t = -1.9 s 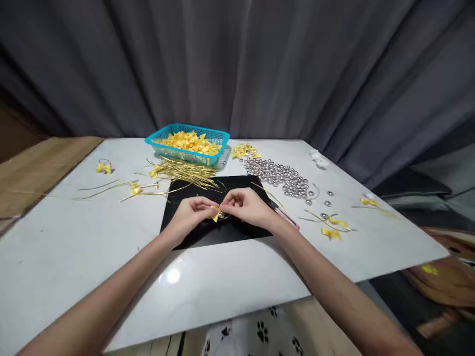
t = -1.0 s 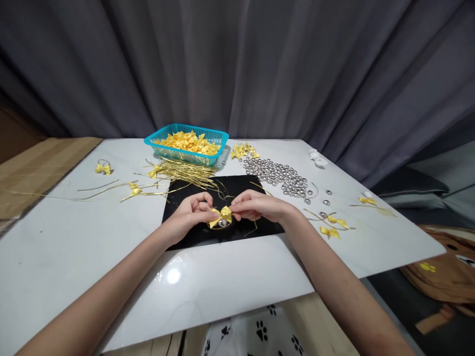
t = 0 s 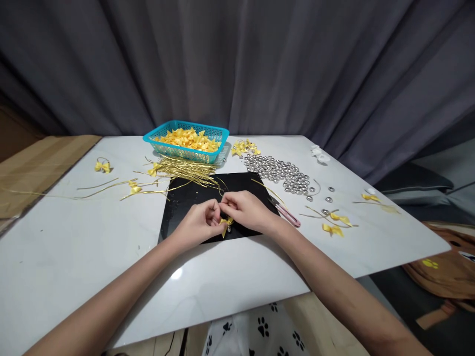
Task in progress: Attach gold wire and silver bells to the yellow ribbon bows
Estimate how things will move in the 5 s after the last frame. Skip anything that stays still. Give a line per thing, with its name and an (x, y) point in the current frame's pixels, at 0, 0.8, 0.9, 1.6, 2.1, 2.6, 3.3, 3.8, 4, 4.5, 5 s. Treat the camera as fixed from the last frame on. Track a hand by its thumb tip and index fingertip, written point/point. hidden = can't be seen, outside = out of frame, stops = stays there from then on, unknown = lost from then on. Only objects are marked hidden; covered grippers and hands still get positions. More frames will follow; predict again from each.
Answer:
yellow ribbon bow with silver bell and gold wire: (226, 225) (222, 206) (222, 206) (231, 230) (217, 197) (210, 187) (204, 184) (211, 190) (212, 190) (214, 194) (215, 196)
left hand: (226, 226)/(215, 219) (221, 206)/(219, 202) (221, 206)/(219, 201) (231, 233)/(230, 228) (216, 198)/(216, 193) (207, 188)/(204, 184) (204, 188)/(202, 183) (208, 191)/(206, 187) (209, 192)/(207, 188) (211, 194)/(211, 192) (212, 196)/(211, 194)
right hand: (220, 207)/(225, 213) (248, 222)/(249, 227) (247, 223)/(249, 227) (233, 200)/(235, 206) (226, 203)/(231, 210) (230, 208)/(233, 216) (274, 200)/(243, 205) (224, 206)/(224, 215) (225, 195)/(223, 202) (224, 200)/(225, 205) (225, 200)/(223, 205)

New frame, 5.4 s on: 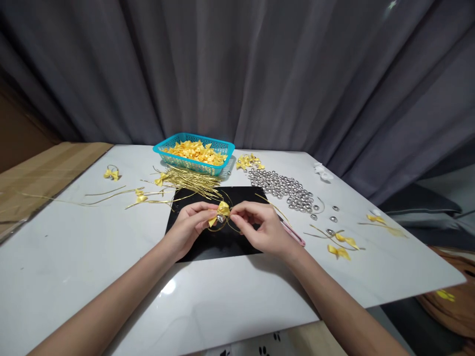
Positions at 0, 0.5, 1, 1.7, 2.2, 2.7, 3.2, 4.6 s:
yellow ribbon bow with silver bell and gold wire: (221, 212) (221, 212) (221, 212) (221, 214) (213, 203) (222, 222) (223, 223) (224, 215)
left hand: (219, 212)/(217, 210) (221, 213)/(217, 210) (220, 209)/(217, 210) (219, 213)/(217, 211) (211, 203)/(209, 202) (225, 220)/(221, 216) (224, 218)/(221, 217) (223, 215)/(217, 215)
right hand: (232, 217)/(230, 221) (231, 217)/(227, 220) (230, 216)/(227, 220) (231, 216)/(225, 220) (234, 207)/(233, 210) (226, 214)/(225, 217) (227, 216)/(227, 218) (234, 212)/(230, 215)

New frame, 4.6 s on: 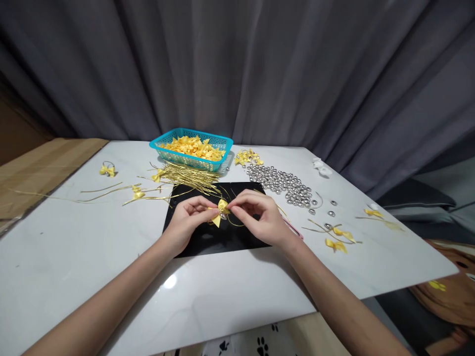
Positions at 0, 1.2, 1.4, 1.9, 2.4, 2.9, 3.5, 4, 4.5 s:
yellow ribbon bow with silver bell and gold wire: (221, 211) (227, 228) (227, 228) (226, 220) (226, 222) (226, 222) (227, 226) stops
left hand: (220, 210)/(214, 210) (229, 228)/(227, 226) (229, 226)/(227, 223) (229, 220)/(224, 219) (228, 222)/(223, 222) (228, 221)/(223, 221) (230, 225)/(226, 223) stops
right hand: (232, 207)/(228, 211) (233, 221)/(233, 225) (233, 221)/(234, 224) (235, 218)/(237, 221) (234, 219)/(236, 222) (234, 221)/(236, 224) (234, 221)/(236, 224) (233, 222)/(233, 225) (230, 222)/(231, 226)

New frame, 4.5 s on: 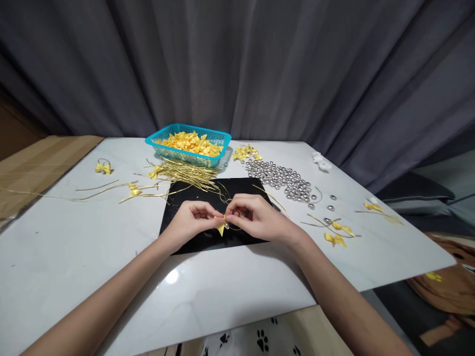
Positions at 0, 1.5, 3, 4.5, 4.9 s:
yellow ribbon bow with silver bell and gold wire: (223, 224) (225, 219) (219, 207) stops
left hand: (227, 222)/(221, 220) (225, 219)/(219, 218) (218, 208)/(210, 207) stops
right hand: (228, 218)/(229, 222) (242, 201)/(228, 204) (229, 213)/(229, 216) stops

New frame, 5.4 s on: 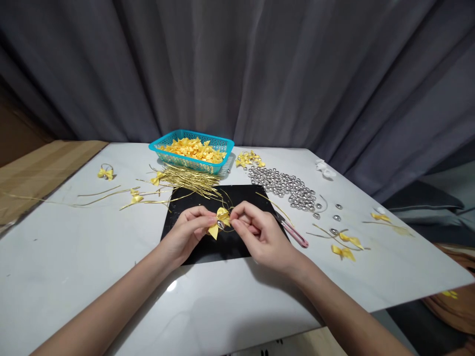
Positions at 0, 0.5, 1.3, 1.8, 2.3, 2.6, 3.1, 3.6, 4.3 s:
yellow ribbon bow with silver bell and gold wire: (220, 221) (220, 222) (219, 224) (221, 226) (218, 216) (221, 219) (223, 223) (225, 232) (229, 230)
left hand: (219, 219)/(211, 219) (219, 220)/(212, 221) (219, 222)/(209, 223) (221, 224)/(213, 224) (219, 215)/(211, 215) (221, 219)/(214, 219) (225, 222)/(219, 222) (227, 227)/(222, 227) (228, 230)/(222, 230)
right hand: (231, 224)/(233, 227) (232, 227)/(233, 230) (227, 227)/(227, 229) (230, 230)/(227, 233) (228, 220)/(224, 225) (226, 223)/(221, 226) (227, 219)/(224, 218) (229, 219)/(227, 227) (302, 171)/(301, 180)

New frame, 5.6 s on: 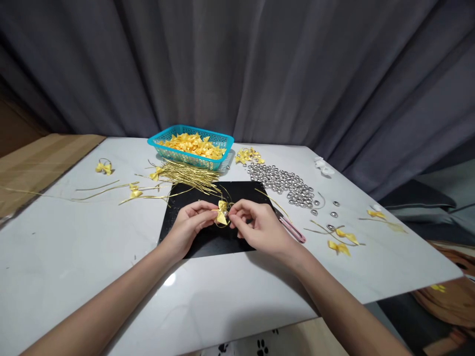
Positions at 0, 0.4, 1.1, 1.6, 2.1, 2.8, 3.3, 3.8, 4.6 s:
right hand: (230, 217)/(228, 221) (229, 218)/(227, 223) (229, 218)/(229, 221) (228, 208)/(228, 211) (225, 210)/(224, 213) (230, 209)/(230, 212) (232, 211)/(234, 215) (231, 213)/(233, 217) (233, 215)/(234, 220)

